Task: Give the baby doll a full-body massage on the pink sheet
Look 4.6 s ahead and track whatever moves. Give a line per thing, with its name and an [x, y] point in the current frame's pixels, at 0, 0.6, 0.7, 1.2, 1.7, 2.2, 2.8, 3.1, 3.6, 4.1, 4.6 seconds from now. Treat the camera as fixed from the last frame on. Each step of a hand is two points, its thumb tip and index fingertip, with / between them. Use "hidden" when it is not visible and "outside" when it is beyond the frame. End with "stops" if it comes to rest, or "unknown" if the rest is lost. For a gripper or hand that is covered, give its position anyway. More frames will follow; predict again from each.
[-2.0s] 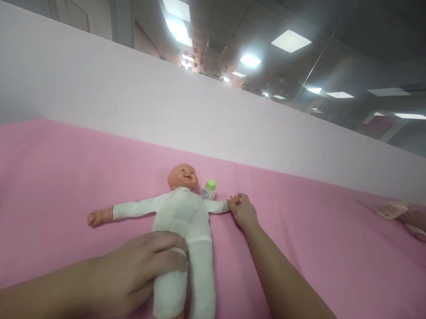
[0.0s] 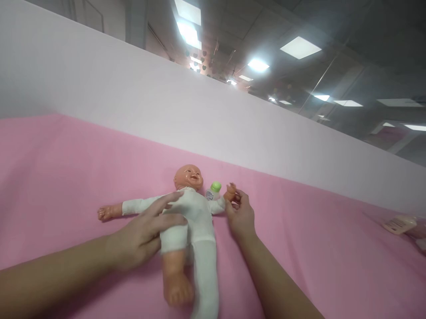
baby doll in white suit: [192, 217] [194, 219] [192, 219] [190, 220] [174, 218] [171, 215] [173, 216] [174, 215] [174, 217] stops
left hand: [165, 232]/[186, 223] [168, 234]/[185, 222] [170, 254]/[190, 242] [175, 307]/[198, 294] [164, 207]/[153, 217] [159, 201]/[148, 210] [160, 204]/[143, 182] [164, 202]/[154, 173] [159, 207]/[176, 193] [161, 209]/[178, 197] [161, 199]/[150, 204]
right hand: [227, 202]/[232, 191] [215, 207]/[216, 195] [225, 201]/[228, 192] [232, 207]/[237, 194] [191, 238]/[182, 213] [168, 293]/[146, 264] [188, 267]/[178, 259] [198, 230]/[189, 216] [186, 241]/[184, 216] [184, 242]/[183, 218] outside/[135, 318]

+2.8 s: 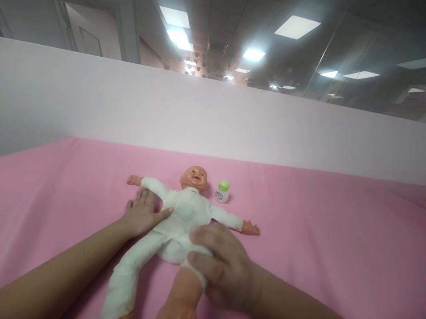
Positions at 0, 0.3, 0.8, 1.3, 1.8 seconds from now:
left hand: [170, 209]/[152, 190] [173, 207]/[161, 179] [170, 212]/[184, 196] [172, 213]/[186, 200] [170, 204]/[161, 210]
right hand: [199, 270]/[187, 262] [208, 232]/[197, 219] [197, 243]/[193, 219] [195, 244]/[192, 221] outside

